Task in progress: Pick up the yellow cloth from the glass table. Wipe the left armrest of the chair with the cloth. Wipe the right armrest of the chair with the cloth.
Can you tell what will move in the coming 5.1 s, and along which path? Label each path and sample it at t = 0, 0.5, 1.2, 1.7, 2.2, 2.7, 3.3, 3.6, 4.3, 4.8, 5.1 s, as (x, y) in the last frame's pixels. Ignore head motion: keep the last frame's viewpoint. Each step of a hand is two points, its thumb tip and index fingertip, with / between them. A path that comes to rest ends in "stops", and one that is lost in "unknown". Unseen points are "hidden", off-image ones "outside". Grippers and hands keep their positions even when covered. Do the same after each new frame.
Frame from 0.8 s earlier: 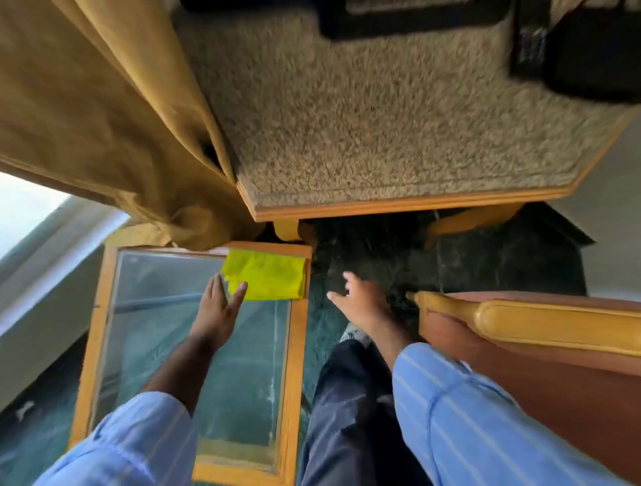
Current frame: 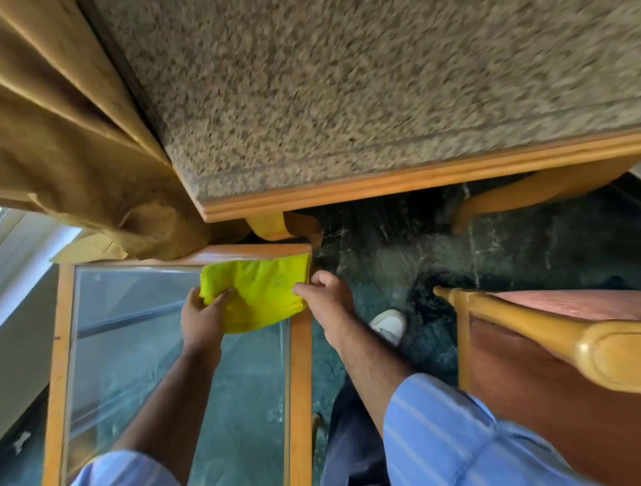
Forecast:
yellow cloth: (255, 292) (614, 325) outside outside outside outside outside hidden outside outside outside
left hand: (232, 290)/(224, 288) (490, 332)/(482, 289) outside outside outside outside outside unknown
right hand: (290, 288)/(309, 293) outside outside outside outside outside outside unknown

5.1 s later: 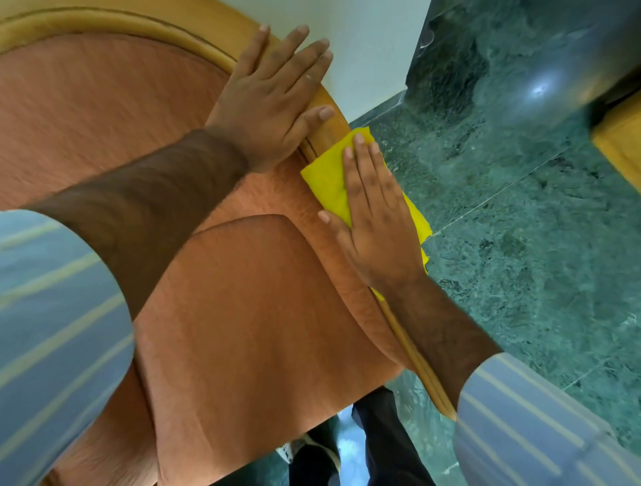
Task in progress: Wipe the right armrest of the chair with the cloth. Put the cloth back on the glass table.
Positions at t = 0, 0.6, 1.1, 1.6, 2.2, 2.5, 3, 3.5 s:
yellow cloth: (367, 202) (412, 295) (393, 260) (358, 245) outside outside outside outside
left hand: (327, 107)/(321, 51) (331, 110)/(320, 50) (364, 188)/(323, 187) (286, 235)/(279, 231) outside outside outside outside
right hand: (326, 208)/(355, 155) (365, 290)/(390, 240) (406, 273)/(417, 241) (388, 267)/(392, 214) outside outside outside outside

